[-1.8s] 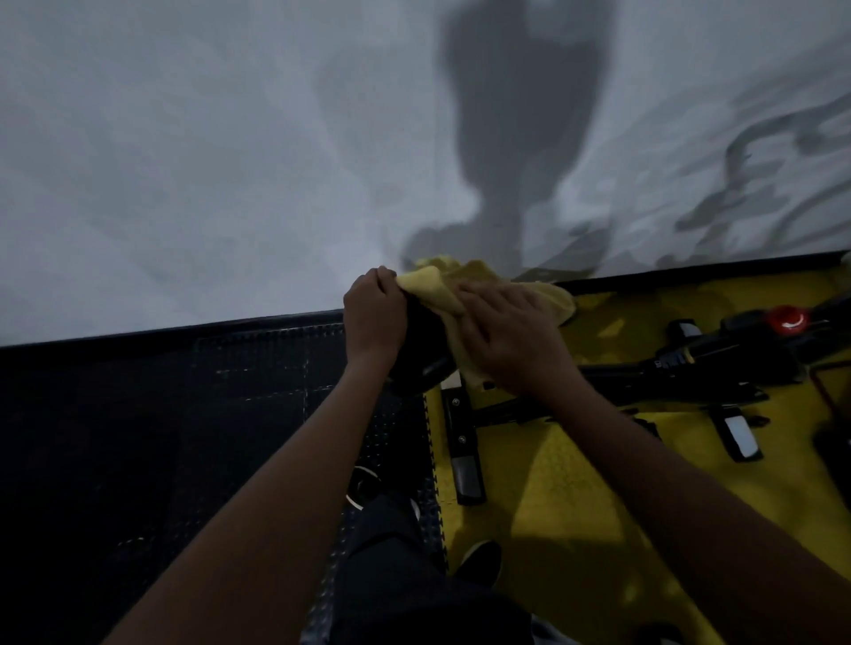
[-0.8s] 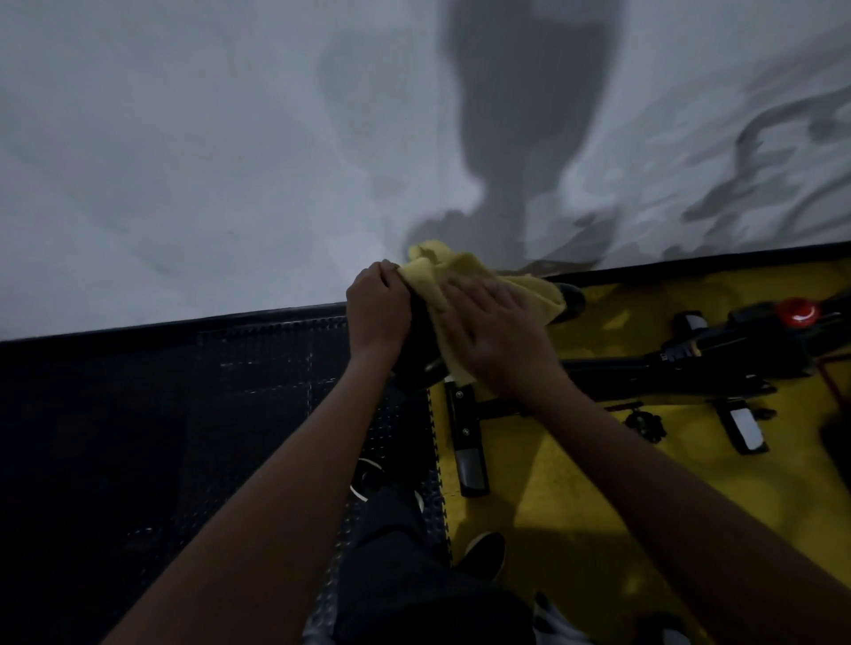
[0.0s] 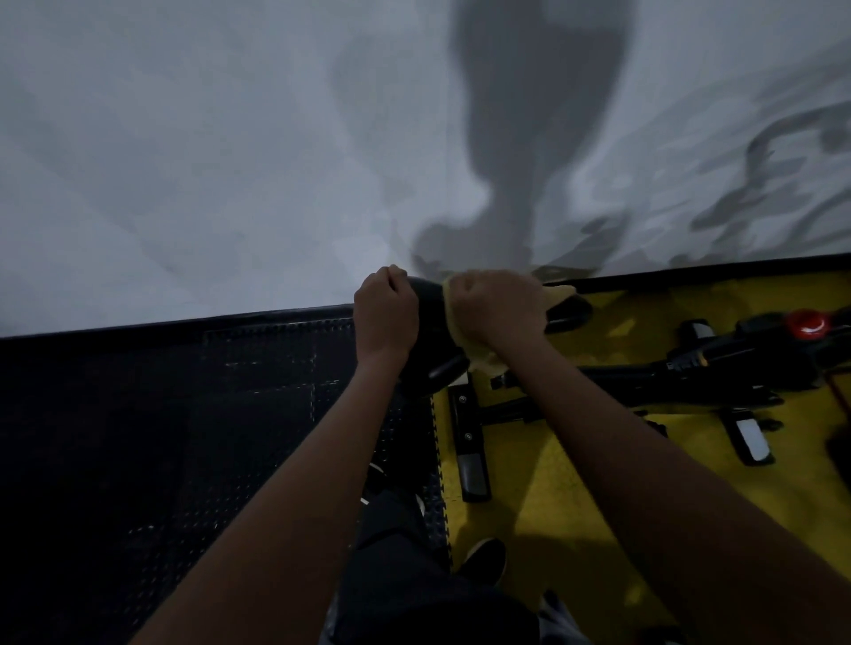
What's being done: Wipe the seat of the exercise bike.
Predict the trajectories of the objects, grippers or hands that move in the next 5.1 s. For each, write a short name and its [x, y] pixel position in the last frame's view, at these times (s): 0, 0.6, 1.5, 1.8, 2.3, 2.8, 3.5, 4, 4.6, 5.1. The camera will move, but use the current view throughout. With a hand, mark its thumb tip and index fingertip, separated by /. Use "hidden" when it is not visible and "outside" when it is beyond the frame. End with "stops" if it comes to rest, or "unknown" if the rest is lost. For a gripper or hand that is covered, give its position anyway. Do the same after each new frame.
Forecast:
yellow towel: [485, 319] [479, 321] [519, 319] [453, 304] [450, 308] [458, 306] [528, 317] [531, 315] [524, 320] [482, 307]
left hand: [391, 270]/[408, 288] [391, 270]/[405, 290] [391, 266]/[407, 284] [392, 278]/[403, 297] [389, 276]/[401, 298] [389, 275]/[402, 298] [392, 268]/[402, 288] [395, 267]/[403, 291] [397, 269]/[404, 293] [442, 248]/[446, 292]
right hand: [465, 267]/[476, 303] [459, 280]/[466, 311] [503, 267]/[521, 300] [434, 307]/[435, 288] [433, 297]/[433, 288] [429, 301]/[430, 276] [519, 287]/[528, 309] [524, 279]/[536, 309] [514, 272]/[524, 301] [498, 221]/[476, 246]

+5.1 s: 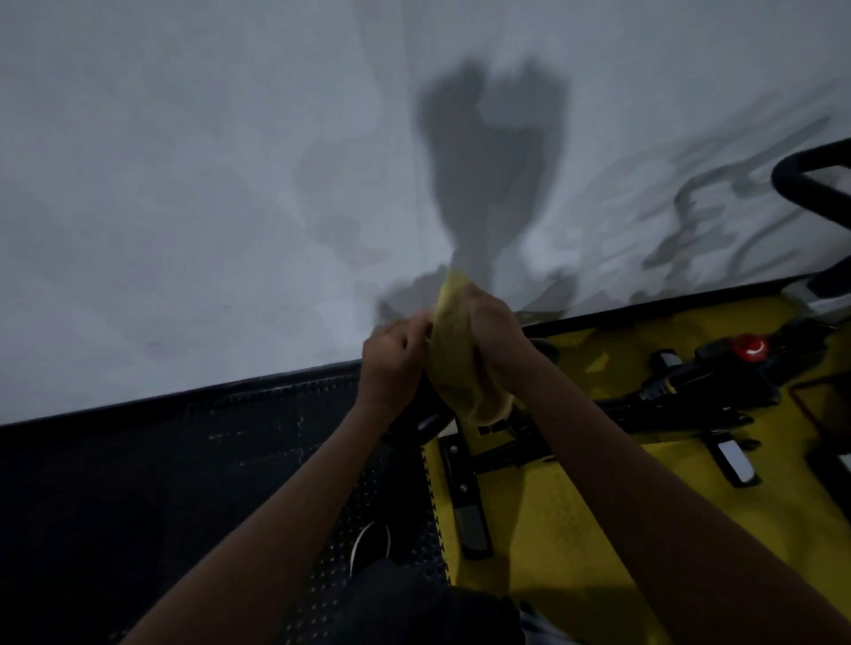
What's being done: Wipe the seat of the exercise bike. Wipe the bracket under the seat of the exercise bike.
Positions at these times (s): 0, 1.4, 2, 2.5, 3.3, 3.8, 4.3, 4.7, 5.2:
yellow towel: [460, 356] [417, 247] [432, 248] [417, 363] [401, 375] [399, 373] [400, 377] [415, 382] [416, 384]
left hand: [420, 308]/[427, 345] [406, 186]/[432, 150] [387, 210]/[397, 191] [406, 305]/[401, 303] [432, 327]/[419, 348] [414, 320]/[401, 342] [415, 336]/[411, 337] [453, 341]/[446, 346] [450, 343]/[444, 346]
right hand: [466, 281]/[450, 303] [461, 226]/[481, 216] [475, 224]/[484, 213] [469, 330]/[470, 331] [502, 330]/[503, 339] [501, 328]/[502, 343] [501, 326]/[503, 347] stops

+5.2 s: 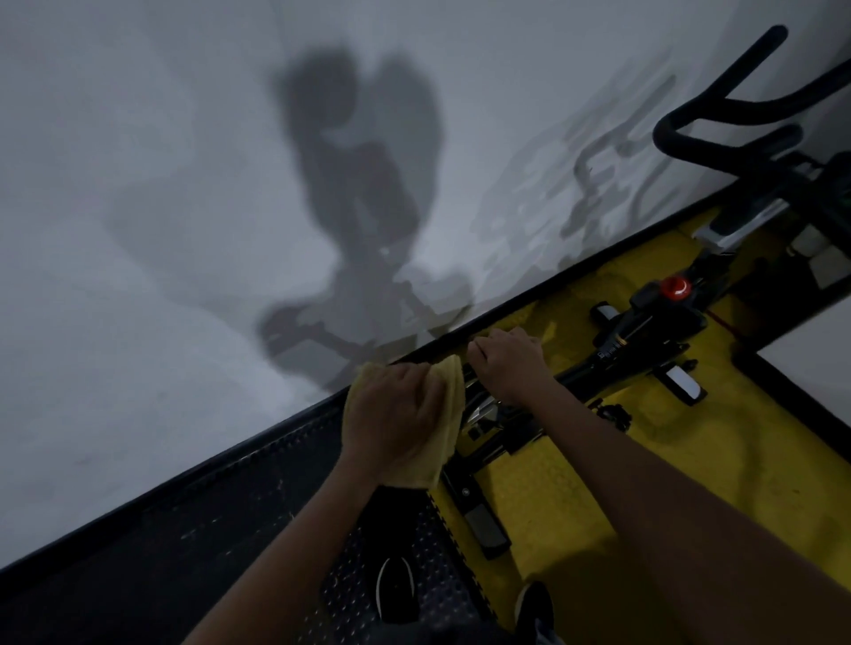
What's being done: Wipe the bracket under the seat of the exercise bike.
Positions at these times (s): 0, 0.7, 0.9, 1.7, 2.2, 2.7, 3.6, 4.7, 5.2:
yellow towel: [412, 426] [405, 420] [418, 404] [399, 427] [398, 426] [403, 429] [420, 418] stops
left hand: [434, 375]/[427, 378] [406, 371]/[395, 382] [428, 352]/[413, 383] [403, 380]/[397, 378] [399, 381]/[395, 375] [412, 386]/[404, 378] [437, 377]/[425, 384] [438, 386]/[426, 383] [443, 384]/[431, 385]

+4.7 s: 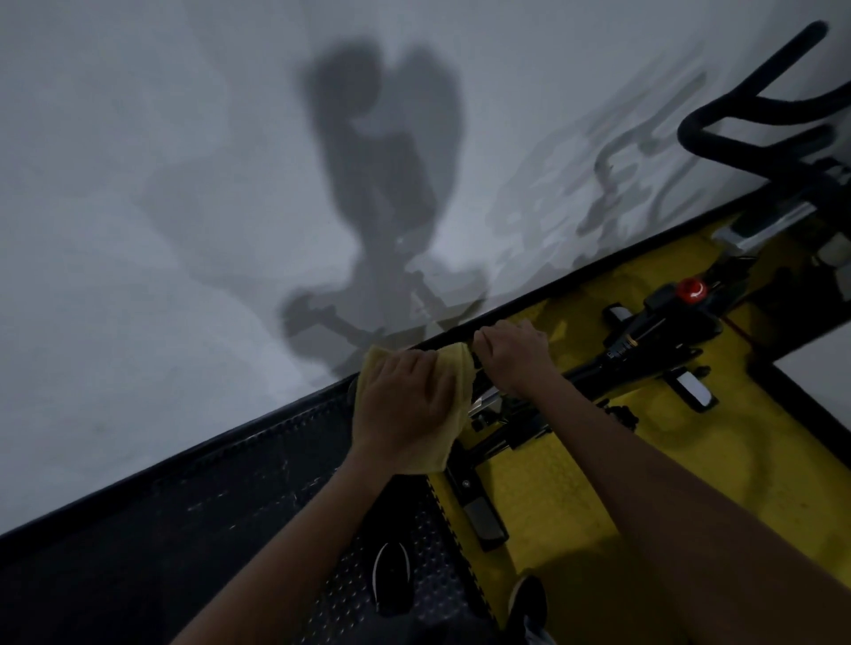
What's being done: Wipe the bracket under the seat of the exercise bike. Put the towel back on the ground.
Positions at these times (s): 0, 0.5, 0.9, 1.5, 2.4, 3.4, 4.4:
yellow towel: [420, 407] [426, 405] [424, 386] [428, 398] [375, 410] [130, 553] [306, 555]
left hand: [444, 372]/[432, 370] [449, 371]/[438, 372] [429, 342]/[422, 373] [442, 355]/[428, 371] [341, 373]/[341, 383] [68, 541]/[67, 522] [286, 550]/[286, 540]
right hand: [481, 331]/[488, 350] [482, 330]/[489, 350] [484, 329]/[490, 349] [483, 331]/[490, 351] [382, 356]/[392, 346] [155, 501]/[177, 474] [321, 536]/[321, 528]

